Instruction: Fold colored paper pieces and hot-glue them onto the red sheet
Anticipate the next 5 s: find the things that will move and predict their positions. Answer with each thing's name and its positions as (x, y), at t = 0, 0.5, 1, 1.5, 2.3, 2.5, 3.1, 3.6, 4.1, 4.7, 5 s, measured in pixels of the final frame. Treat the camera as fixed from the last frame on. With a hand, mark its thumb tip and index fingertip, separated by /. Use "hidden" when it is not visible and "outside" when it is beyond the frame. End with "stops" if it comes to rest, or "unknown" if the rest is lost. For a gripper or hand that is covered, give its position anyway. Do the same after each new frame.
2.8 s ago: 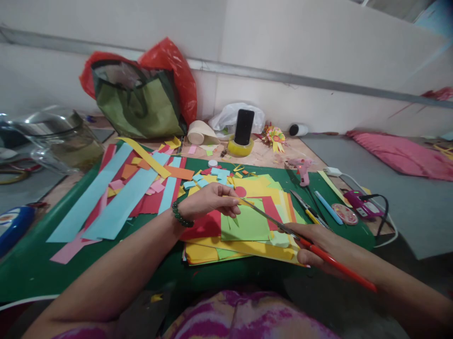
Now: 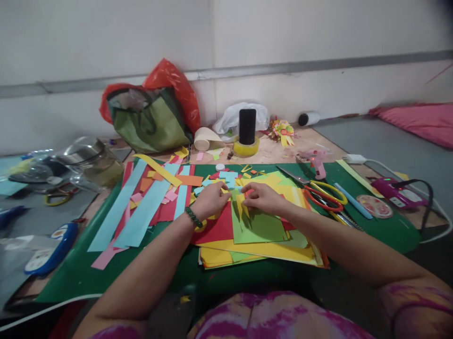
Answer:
small green paper strip: hidden (235, 194) (237, 191) (239, 186) (241, 186) (242, 186) (245, 186) stops
left hand: (230, 192)/(228, 192) (232, 192)/(232, 193) (239, 186)/(232, 187) (245, 187)/(237, 193) (245, 196)/(238, 204) (243, 196)/(237, 204) (244, 197)/(241, 207) (245, 200)/(242, 209) (249, 199)/(241, 205) (251, 198)/(241, 201) (251, 196)/(239, 202)
right hand: (242, 203)/(242, 195) (242, 205)/(241, 198) (240, 200)/(246, 203) (240, 199)/(244, 190) (237, 198)/(251, 199) (236, 197)/(251, 200) (238, 194)/(254, 198) (239, 193)/(255, 198) (239, 194)/(254, 200) (240, 191)/(253, 197) (241, 191)/(252, 197)

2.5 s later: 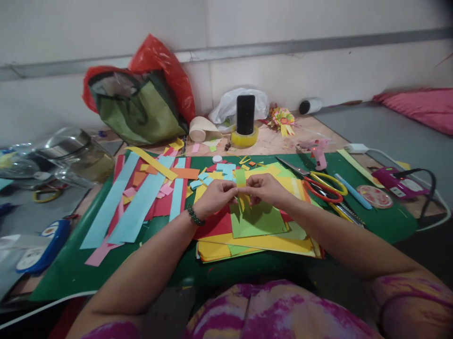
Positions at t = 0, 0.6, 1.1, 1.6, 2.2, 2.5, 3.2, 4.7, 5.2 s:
small yellow paper piece: (243, 199) (244, 197) (245, 197) (244, 198) (242, 201) (241, 199) (243, 195) (247, 189) (246, 188)
left hand: (241, 190)/(234, 198) (242, 191)/(239, 200) (243, 193)/(240, 203) (247, 193)/(239, 198) (249, 192)/(239, 195) (249, 190)/(237, 196) (249, 189)/(237, 193) (250, 188)/(244, 191) (250, 184)/(240, 191)
right hand: (233, 191)/(249, 193) (236, 188)/(252, 192) (236, 187)/(254, 192) (236, 188)/(252, 193) (238, 185)/(252, 190) (238, 184)/(250, 190) (240, 184)/(248, 186) (248, 193)/(250, 186) (245, 190)/(251, 184)

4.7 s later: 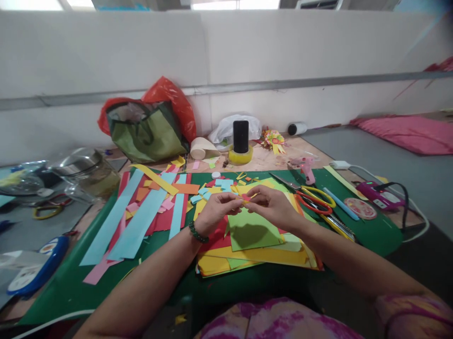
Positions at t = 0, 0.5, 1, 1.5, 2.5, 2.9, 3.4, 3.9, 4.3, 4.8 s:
scissors with red and yellow handles: (300, 192) (300, 192) (300, 192) (300, 192) (300, 192) (300, 192) (300, 192) (300, 192) (300, 192) (309, 190)
small yellow paper piece: (244, 202) (243, 200) (242, 197) (240, 201) (243, 203) (243, 201) (243, 200) (242, 196) (236, 196) (235, 196)
left hand: (247, 200)/(242, 204) (247, 197)/(238, 204) (237, 187)/(241, 199) (250, 204)/(240, 206) (248, 196)/(241, 204) (248, 197)/(241, 203) (246, 196)/(241, 204) (248, 197)/(243, 203) (248, 199)/(239, 205) (242, 192)/(236, 197)
right hand: (245, 205)/(247, 199) (243, 202)/(248, 197) (249, 198)/(247, 196) (253, 195)/(252, 188) (246, 210)/(248, 202) (243, 210)/(246, 200) (242, 207)/(246, 197) (247, 206)/(252, 197) (279, 193)/(277, 192) (311, 196)/(313, 184)

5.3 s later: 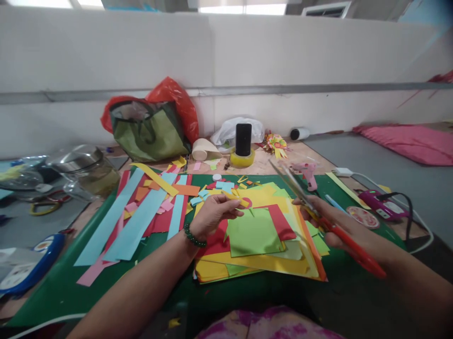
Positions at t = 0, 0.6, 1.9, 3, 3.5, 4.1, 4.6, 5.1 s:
scissors with red and yellow handles: (314, 213) (301, 238) stops
left hand: (246, 200)/(240, 205) (248, 206)/(241, 207) (251, 208)/(244, 210) (250, 207)/(243, 209) (249, 207)/(247, 211) (251, 213)/(247, 216) (250, 211)/(244, 212) (248, 213)/(244, 213)
right hand: (314, 231)/(292, 200) (291, 259)/(280, 229) (286, 247)/(285, 232) (289, 254)/(284, 225) (289, 251)/(286, 224) (290, 257)/(288, 225) stops

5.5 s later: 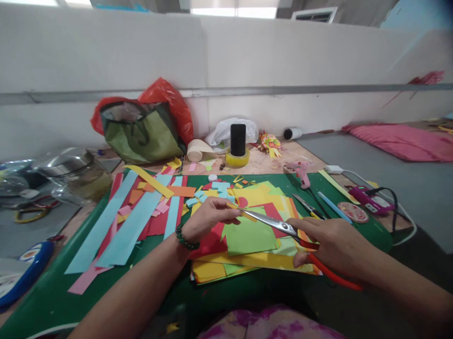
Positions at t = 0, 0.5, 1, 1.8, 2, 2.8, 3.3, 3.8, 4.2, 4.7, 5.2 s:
scissors with red and yellow handles: (299, 235) (295, 235) (293, 235) (305, 203) (302, 201) (294, 229) (292, 227) (305, 204) (305, 201) (301, 197) (307, 198)
small yellow paper piece: (234, 204) (234, 207) (236, 211) (242, 211) (242, 209) (240, 212) (238, 212) (245, 212) (243, 206) (240, 196) (245, 200)
left hand: (245, 214)/(241, 215) (245, 218)/(242, 217) (249, 223)/(245, 221) (246, 212)/(239, 215) (244, 207)/(239, 212) (247, 218)/(244, 219) (249, 219)/(245, 221) (246, 212)/(240, 218) (242, 204)/(239, 210) (238, 199)/(237, 203) (241, 207)/(245, 198)
right hand: (289, 253)/(284, 225) (283, 255)/(280, 224) (282, 259)/(280, 225) (302, 204)/(302, 197) (297, 205)/(301, 199) (291, 253)/(278, 216) (287, 252)/(277, 215) (298, 205)/(295, 194) (305, 202)/(303, 195) (296, 190)/(295, 192) (249, 196)/(248, 198)

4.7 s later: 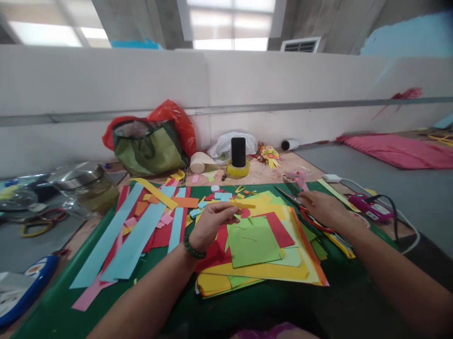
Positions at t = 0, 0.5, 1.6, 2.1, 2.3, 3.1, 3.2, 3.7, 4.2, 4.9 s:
small yellow paper piece: (243, 205) (248, 208) (242, 213) (250, 205) (240, 217) (243, 226) (243, 225) (242, 224) (242, 222) (239, 227)
left hand: (241, 208)/(240, 212) (244, 216)/(247, 207) (248, 208)/(244, 217) (240, 226)/(233, 218) (237, 231)/(233, 231) (232, 228)/(230, 224) (230, 226)/(231, 212) (237, 221)/(238, 215) (234, 228)/(233, 226) (243, 221)/(237, 226)
right hand: (297, 198)/(296, 201) (251, 204)/(251, 207) (239, 209)/(242, 203) (247, 197)/(248, 196) (238, 209)/(242, 208) (244, 219)/(244, 216) (242, 219)/(243, 214) (241, 219)/(244, 216) (244, 216)/(243, 210) (241, 217)/(241, 219)

